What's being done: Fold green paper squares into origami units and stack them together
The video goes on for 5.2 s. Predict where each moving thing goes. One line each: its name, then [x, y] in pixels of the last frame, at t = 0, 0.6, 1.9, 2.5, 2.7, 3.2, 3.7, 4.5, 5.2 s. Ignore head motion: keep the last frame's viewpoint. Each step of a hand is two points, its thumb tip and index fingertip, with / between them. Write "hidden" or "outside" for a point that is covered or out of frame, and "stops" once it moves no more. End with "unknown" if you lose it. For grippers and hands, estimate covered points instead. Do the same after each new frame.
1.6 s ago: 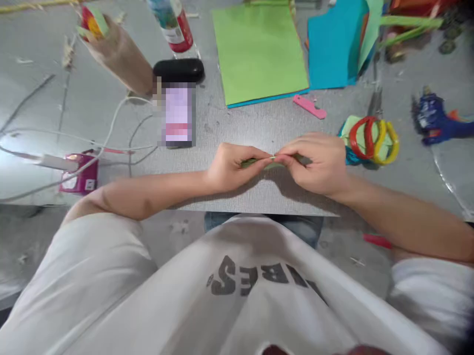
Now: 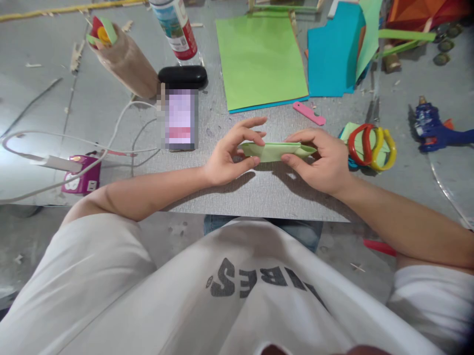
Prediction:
light green folded origami paper: [276, 151] [276, 148] [272, 155] [272, 147] [272, 147] [263, 144] [270, 148] [276, 135] [281, 143]
left hand: [264, 165]/[260, 147] [264, 160]/[256, 139] [265, 153]/[263, 146] [257, 164]/[264, 129] [260, 153]/[262, 137] [250, 128]/[247, 132] [243, 118]/[254, 119] [257, 138]/[252, 132] [266, 152]/[249, 147]
right hand: [280, 155]/[283, 146] [281, 156]/[284, 146] [294, 148]/[280, 137] [309, 127]/[297, 140] [307, 126]/[294, 139] [274, 156]/[281, 144] [271, 149]/[281, 153] [283, 138]/[294, 148] [285, 141]/[289, 148]

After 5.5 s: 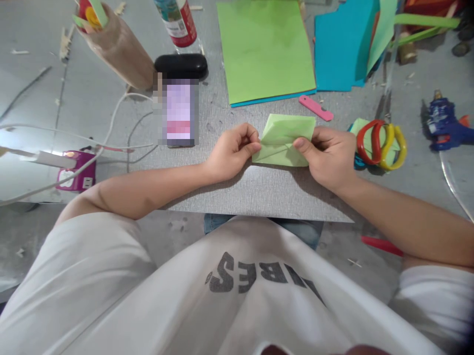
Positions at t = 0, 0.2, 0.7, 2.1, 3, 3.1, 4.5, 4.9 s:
light green folded origami paper: [284, 141] [284, 140] [288, 140] [287, 148] [281, 144] [282, 144] [284, 148] [285, 152]
left hand: [267, 146]/[250, 149] [268, 144]/[251, 147] [267, 158]/[258, 148] [267, 161]/[254, 162] [265, 147]/[243, 149] [264, 148]/[244, 150] [268, 161]/[241, 158] [270, 169]/[244, 163]
right hand: [287, 141]/[294, 149] [286, 141]/[295, 150] [296, 136]/[298, 146] [302, 136]/[302, 153] [290, 144]/[294, 153] [290, 145]/[294, 153] [273, 172]/[281, 152] [274, 161]/[280, 156]

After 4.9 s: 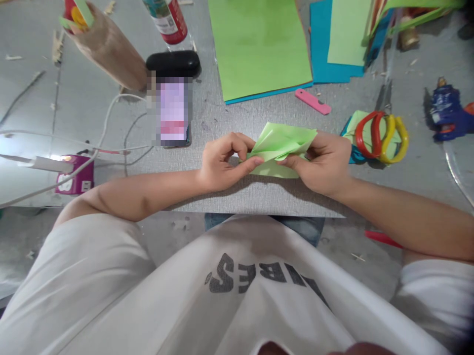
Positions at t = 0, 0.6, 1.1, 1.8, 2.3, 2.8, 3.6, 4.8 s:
light green folded origami paper: [281, 149] [281, 156] [282, 160] [285, 167] [285, 184] [283, 171] [282, 153] [279, 149]
left hand: [266, 167]/[240, 161] [268, 186]/[237, 170] [267, 185]/[235, 175] [261, 183]/[244, 171] [259, 192]/[243, 181] [260, 187]/[242, 175] [267, 177]/[259, 148] [263, 160]/[257, 139]
right hand: [270, 159]/[276, 152] [273, 167]/[284, 165] [278, 166]/[288, 166] [281, 174]/[284, 170] [283, 181]/[283, 169] unknown

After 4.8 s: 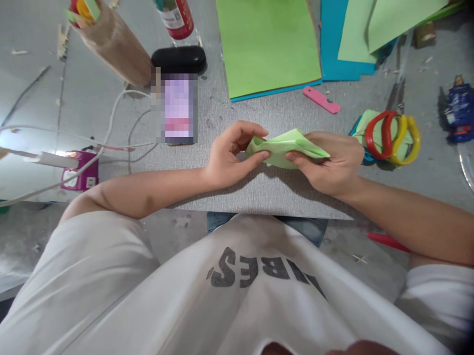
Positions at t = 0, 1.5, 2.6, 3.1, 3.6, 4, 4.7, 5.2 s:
light green folded origami paper: [286, 149] [282, 159] [283, 160] [290, 153] [294, 148] [294, 146] [292, 156] [286, 178]
left hand: [270, 159]/[264, 138] [282, 167]/[278, 153] [273, 172]/[278, 165] [278, 162]/[274, 148] unknown
right hand: [282, 156]/[287, 159] [281, 163]/[283, 162] [283, 160]/[287, 155] [293, 147]/[306, 153] [296, 138]/[309, 138] [296, 135]/[308, 137] [280, 167]/[292, 145] [281, 185]/[280, 176]

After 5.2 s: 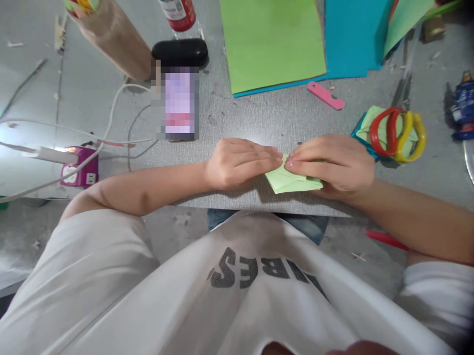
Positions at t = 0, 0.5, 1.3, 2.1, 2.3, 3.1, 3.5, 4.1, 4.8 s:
light green folded origami paper: [289, 176] [296, 171] [299, 142] [290, 135] [294, 151] [291, 165] [291, 171] [289, 160] [287, 155]
left hand: [274, 187]/[270, 173] [267, 161]/[254, 149] [274, 149]/[270, 135] [279, 142]/[268, 146] [276, 160]/[273, 152] [267, 190]/[257, 175] [266, 197]/[253, 177] [270, 192]/[253, 178] [291, 166]/[268, 164]
right hand: [284, 182]/[283, 174] [303, 184]/[296, 170] [291, 139]/[308, 143] [285, 158]/[331, 106] [287, 172]/[316, 137] [304, 175]/[310, 168] [299, 157]/[311, 153] [283, 166]/[299, 142] [293, 153]/[294, 133]

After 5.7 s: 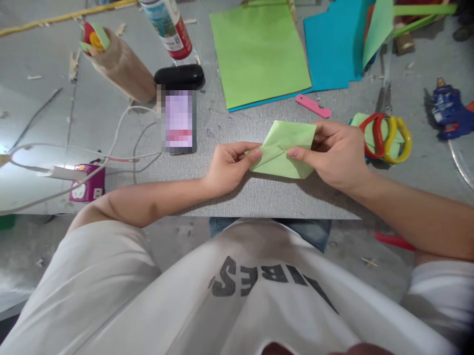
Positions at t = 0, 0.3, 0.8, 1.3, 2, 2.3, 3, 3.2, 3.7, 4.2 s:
light green folded origami paper: [284, 151] [280, 157] [278, 155] [274, 155] [274, 154] [274, 153] [276, 154] [275, 155] [276, 158] [275, 159]
left hand: [268, 151]/[266, 153] [270, 161]/[258, 146] [271, 161]/[262, 154] [270, 155]/[258, 158] [273, 163]/[256, 157] [268, 159]/[259, 139] [275, 161]/[258, 166] [275, 161]/[255, 170] [279, 165]/[262, 169] [277, 159]/[253, 172]
right hand: [280, 158]/[291, 139] [275, 163]/[288, 143] [278, 157]/[293, 137] [277, 158]/[280, 156] [283, 156]/[281, 164] [279, 158]/[282, 151] [276, 160]/[287, 153] [273, 163]/[281, 151] [268, 167]/[273, 161] [274, 164]/[283, 166]

